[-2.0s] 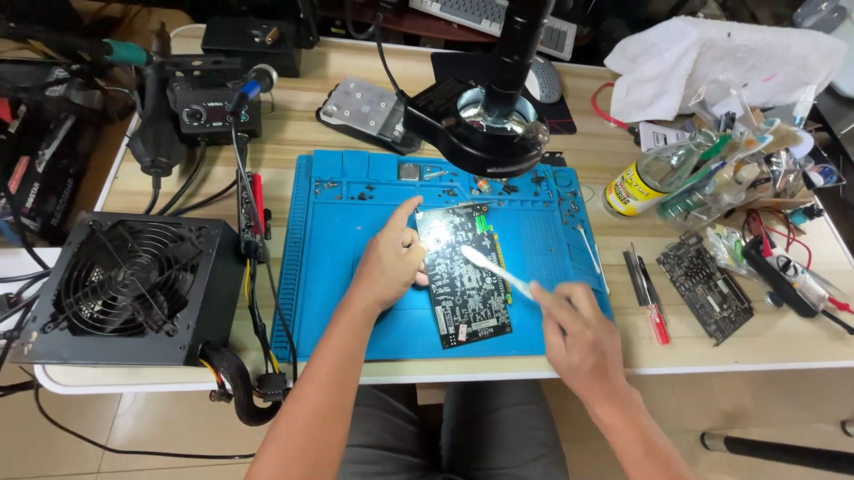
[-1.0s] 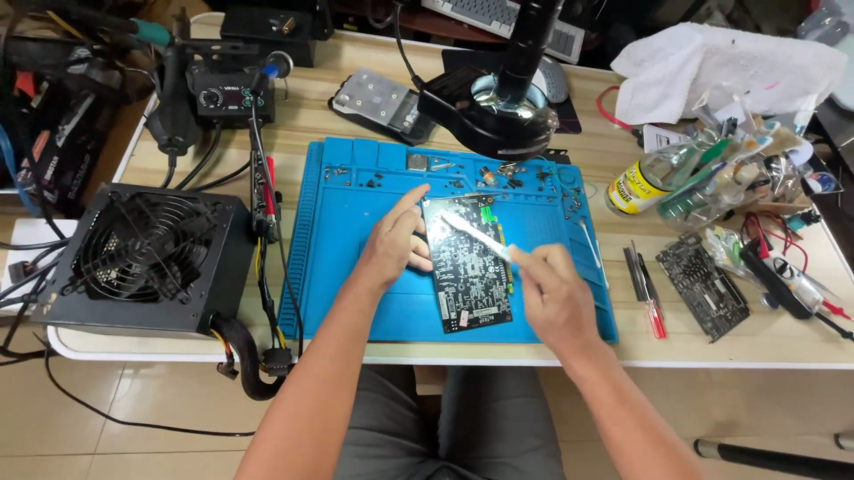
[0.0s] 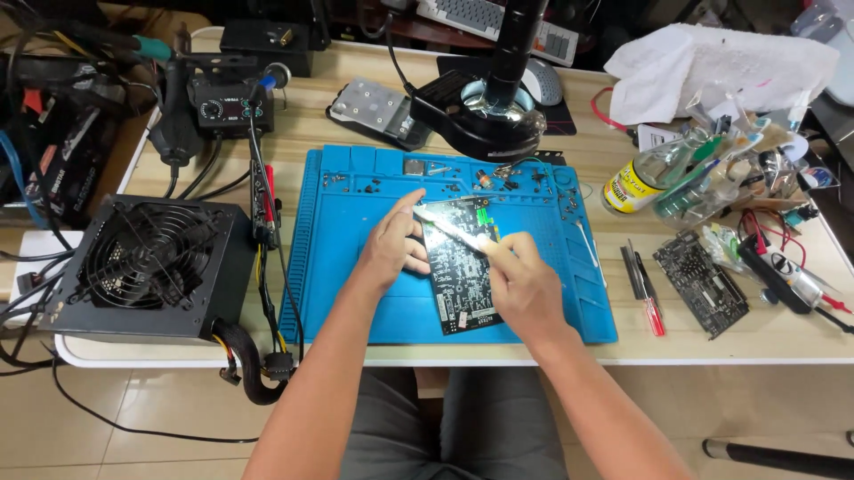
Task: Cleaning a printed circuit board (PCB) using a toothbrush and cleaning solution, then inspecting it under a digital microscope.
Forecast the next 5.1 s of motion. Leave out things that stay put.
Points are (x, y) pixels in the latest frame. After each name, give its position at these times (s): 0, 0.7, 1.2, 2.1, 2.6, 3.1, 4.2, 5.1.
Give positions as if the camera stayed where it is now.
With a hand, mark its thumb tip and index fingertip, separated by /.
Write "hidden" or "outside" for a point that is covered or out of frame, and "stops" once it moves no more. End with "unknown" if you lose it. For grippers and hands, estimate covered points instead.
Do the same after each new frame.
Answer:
white and blue toothbrush: (472, 241) (509, 230) (512, 229) (508, 286) (504, 327) (522, 317) (509, 299) (510, 298)
left hand: (409, 212)/(423, 192) (415, 244)/(422, 193) (415, 244)/(424, 193) (416, 240)/(424, 188) (417, 239)/(423, 186) (419, 236)/(420, 180) (423, 252)/(410, 211) (410, 242)/(404, 213)
right hand: (502, 260)/(481, 249) (537, 258)/(519, 243) (538, 258)/(520, 240) (546, 311)/(526, 288) (546, 356)/(526, 330) (555, 347)/(545, 321) (541, 325)/(533, 305) (541, 325)/(534, 305)

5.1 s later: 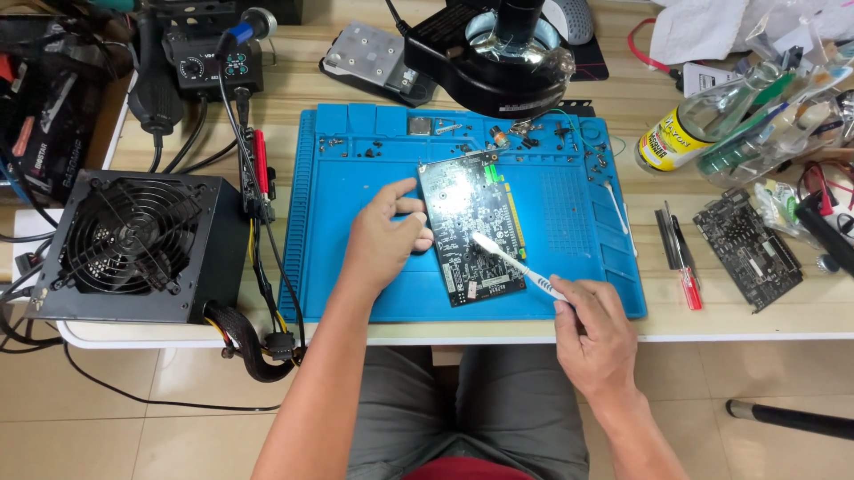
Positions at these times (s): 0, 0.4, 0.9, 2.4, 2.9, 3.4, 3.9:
left hand: (417, 213)/(411, 180) (404, 209)/(409, 195) (410, 216)/(415, 196) (416, 223)/(411, 199) (409, 220)/(411, 197) (414, 230)/(412, 209) (408, 272)/(424, 255)

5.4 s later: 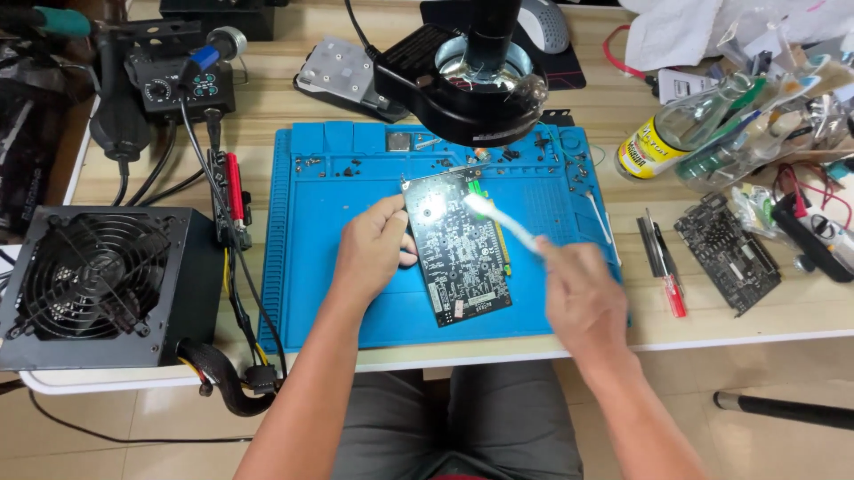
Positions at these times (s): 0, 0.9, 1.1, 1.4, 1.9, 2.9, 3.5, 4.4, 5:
white and blue toothbrush: (520, 232) (507, 328) (490, 279) (512, 301) (500, 301) (520, 294) (525, 276) (497, 241) (482, 214)
right hand: (555, 270)/(533, 250) (557, 327)/(524, 320) (539, 292)/(507, 285) (558, 323)/(530, 311) (558, 326)/(529, 311) (567, 314)/(541, 298) (570, 304)/(547, 287) (542, 261)/(510, 248) (521, 231)/(494, 223)

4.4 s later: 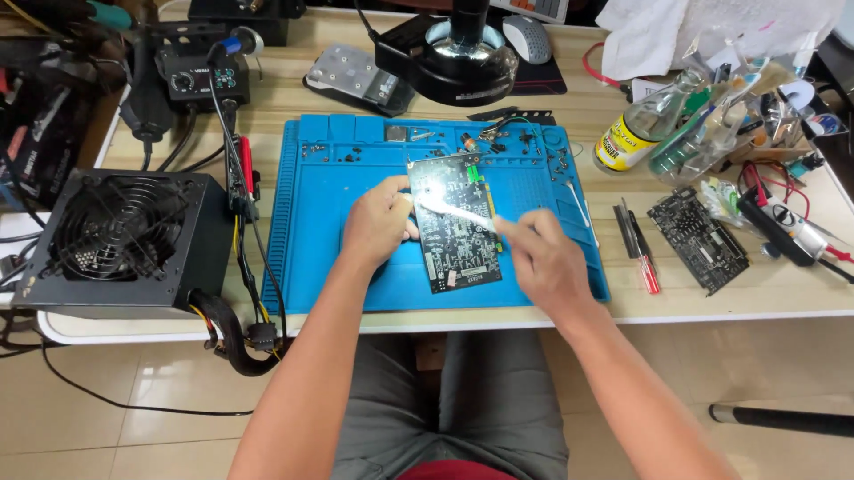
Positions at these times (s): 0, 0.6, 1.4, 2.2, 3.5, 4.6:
white and blue toothbrush: (479, 219) (465, 192) (462, 209) (488, 182) (755, 29) (691, 81)
black circuit board with green sticker: (455, 223) (459, 222) (455, 220) (452, 221) (440, 235) (443, 236)
left hand: (406, 199)/(415, 185) (392, 183)/(416, 190) (418, 225)/(412, 189) stops
right hand: (521, 237)/(491, 224) (501, 208)/(476, 201) (497, 227)/(477, 222) (515, 214)/(499, 198) (824, 9)/(801, 0) (743, 68)/(699, 63)

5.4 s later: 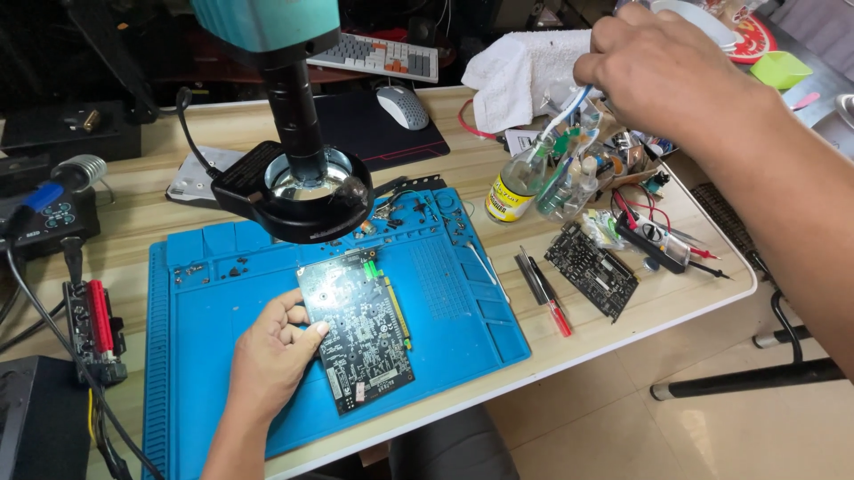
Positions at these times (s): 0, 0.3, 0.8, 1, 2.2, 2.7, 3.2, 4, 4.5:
white and blue toothbrush: (571, 107) (576, 93) (551, 153) (443, 255) (397, 286) (412, 306) (423, 329) (425, 318) (409, 320)
right hand: (622, 89)/(589, 77) (631, 67)/(605, 65) (622, 152)/(601, 138) (497, 263)/(476, 251) (432, 290)/(416, 285) (446, 305)/(428, 300) (457, 328)/(440, 322) (462, 320)/(443, 314) (445, 322)/(429, 317)

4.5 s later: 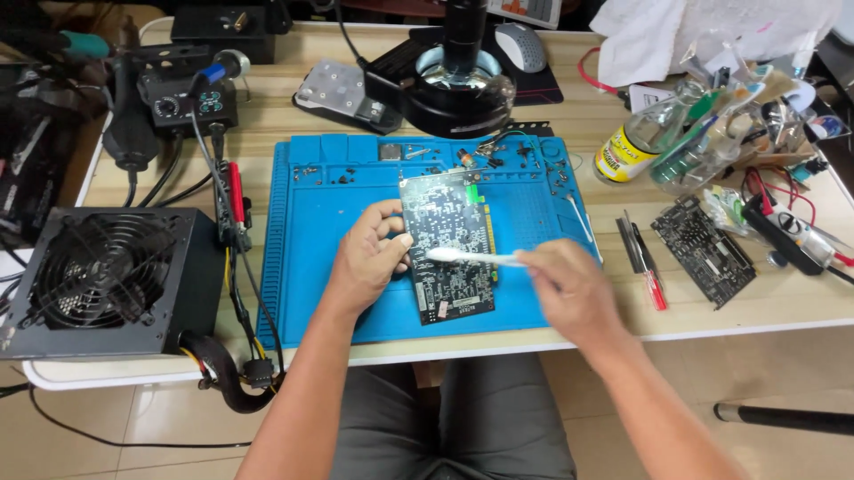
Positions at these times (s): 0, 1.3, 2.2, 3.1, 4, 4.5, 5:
white and blue toothbrush: (494, 259) (464, 190) (481, 196) (513, 212) (532, 255) (513, 242) (478, 259)
left hand: (404, 238)/(403, 209) (413, 263)/(400, 199) (414, 260)/(402, 196) (412, 260)/(400, 197) (415, 258)/(402, 196) (409, 257)/(400, 194) (409, 253)/(409, 205)
right hand: (530, 268)/(515, 259) (499, 209)/(486, 199) (519, 216)/(508, 207) (551, 232)/(534, 220) (566, 265)/(553, 256) (548, 261)/(532, 252) (513, 260)/(499, 254)

